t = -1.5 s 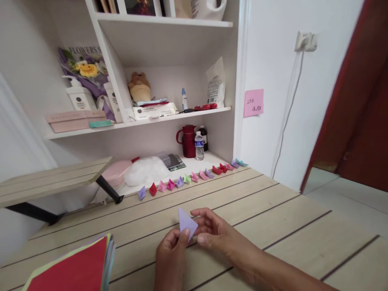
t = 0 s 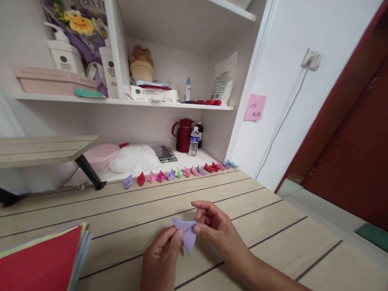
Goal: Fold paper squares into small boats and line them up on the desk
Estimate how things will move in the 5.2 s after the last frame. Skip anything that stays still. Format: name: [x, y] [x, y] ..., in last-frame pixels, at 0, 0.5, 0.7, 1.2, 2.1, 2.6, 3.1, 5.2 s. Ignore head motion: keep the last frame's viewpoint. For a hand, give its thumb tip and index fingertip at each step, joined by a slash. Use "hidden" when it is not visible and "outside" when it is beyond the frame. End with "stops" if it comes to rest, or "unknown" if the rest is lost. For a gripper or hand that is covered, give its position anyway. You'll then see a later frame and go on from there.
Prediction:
folded lavender paper: [187, 234] [193, 233] [196, 230] [192, 233] [176, 231] [182, 233] [192, 240] outside
left hand: [186, 232]/[184, 235] [191, 233]/[193, 231] [194, 236]/[193, 230] [191, 234]/[193, 233] [173, 234]/[173, 243] [177, 242]/[181, 241] [178, 242]/[184, 231] unknown
right hand: [194, 229]/[194, 207] [196, 222]/[198, 233] [198, 219]/[202, 234] [197, 222]/[202, 236] [192, 237]/[192, 226] [184, 258]/[191, 237] [193, 237]/[194, 231] outside

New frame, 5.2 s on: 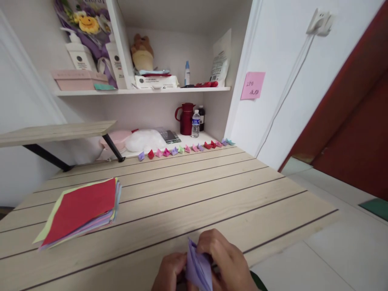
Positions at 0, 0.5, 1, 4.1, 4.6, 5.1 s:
folded lavender paper: [198, 267] [197, 265] [196, 258] hidden [196, 269] [202, 264]
right hand: [206, 259]/[200, 262] [207, 262]/[203, 262] [213, 256]/[202, 254] [219, 262]/[217, 269] [212, 273]/[204, 268] [213, 261]/[203, 257]

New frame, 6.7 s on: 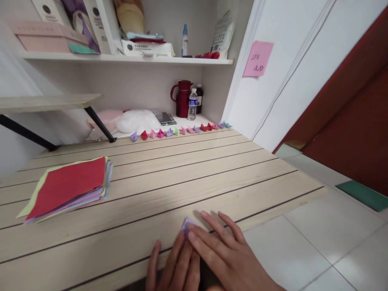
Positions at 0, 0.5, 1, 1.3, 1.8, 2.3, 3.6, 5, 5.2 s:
folded lavender paper: [187, 227] [190, 234] [188, 237] [192, 239] [194, 242] [194, 240] [189, 233] stops
right hand: outside/[191, 236] [206, 272]/[198, 232] [205, 264]/[193, 237] [209, 261]/[194, 238] [210, 249]/[196, 238] [205, 236]/[195, 232] [200, 228]/[196, 229] [198, 228]/[196, 231] [198, 228]/[191, 221]

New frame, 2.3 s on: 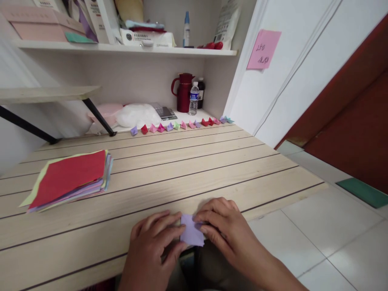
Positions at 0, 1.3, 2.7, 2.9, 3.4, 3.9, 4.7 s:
folded lavender paper: [192, 230] [188, 224] [187, 222] [188, 222] [190, 224] stops
left hand: [183, 241]/[186, 228] [182, 236]/[182, 226] [175, 227]/[178, 219] [176, 232]/[184, 223] [175, 229]/[181, 228] [176, 227]/[183, 225] [180, 220]/[179, 222]
right hand: [203, 226]/[193, 222] [198, 219]/[194, 220] [196, 219]/[194, 222] [197, 218]/[189, 212] [199, 217]/[190, 223] [197, 219]/[189, 222] [201, 217]/[200, 219]

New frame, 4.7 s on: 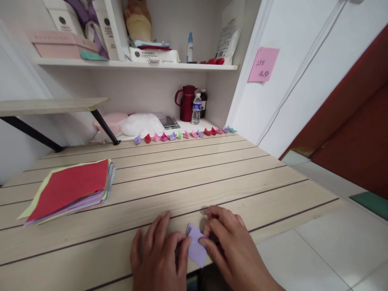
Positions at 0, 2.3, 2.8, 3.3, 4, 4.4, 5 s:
folded lavender paper: [196, 244] [194, 245] [192, 241] [192, 241] [195, 260] [230, 260] [200, 269]
right hand: [206, 236]/[205, 238] [208, 272]/[196, 240] [206, 265]/[188, 240] [209, 265]/[190, 240] [214, 269]/[195, 251] [219, 270]/[216, 272] unknown

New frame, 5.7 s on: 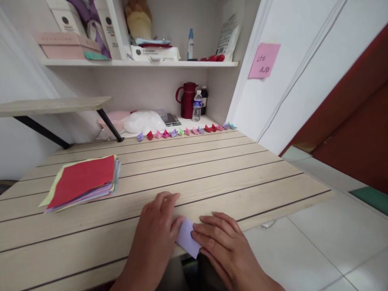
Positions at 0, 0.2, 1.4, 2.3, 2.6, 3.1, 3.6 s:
left hand: [174, 217]/[179, 202] [168, 241]/[178, 226] [183, 239]/[175, 244] [178, 241]/[184, 235] [179, 238]/[183, 239] [179, 234]/[179, 234] [158, 248]/[160, 237]
right hand: [206, 245]/[192, 234] [205, 246]/[191, 234] [200, 228]/[199, 231] [199, 231]/[196, 233] [196, 226]/[199, 231] [193, 223]/[198, 228] [192, 220]/[196, 224]

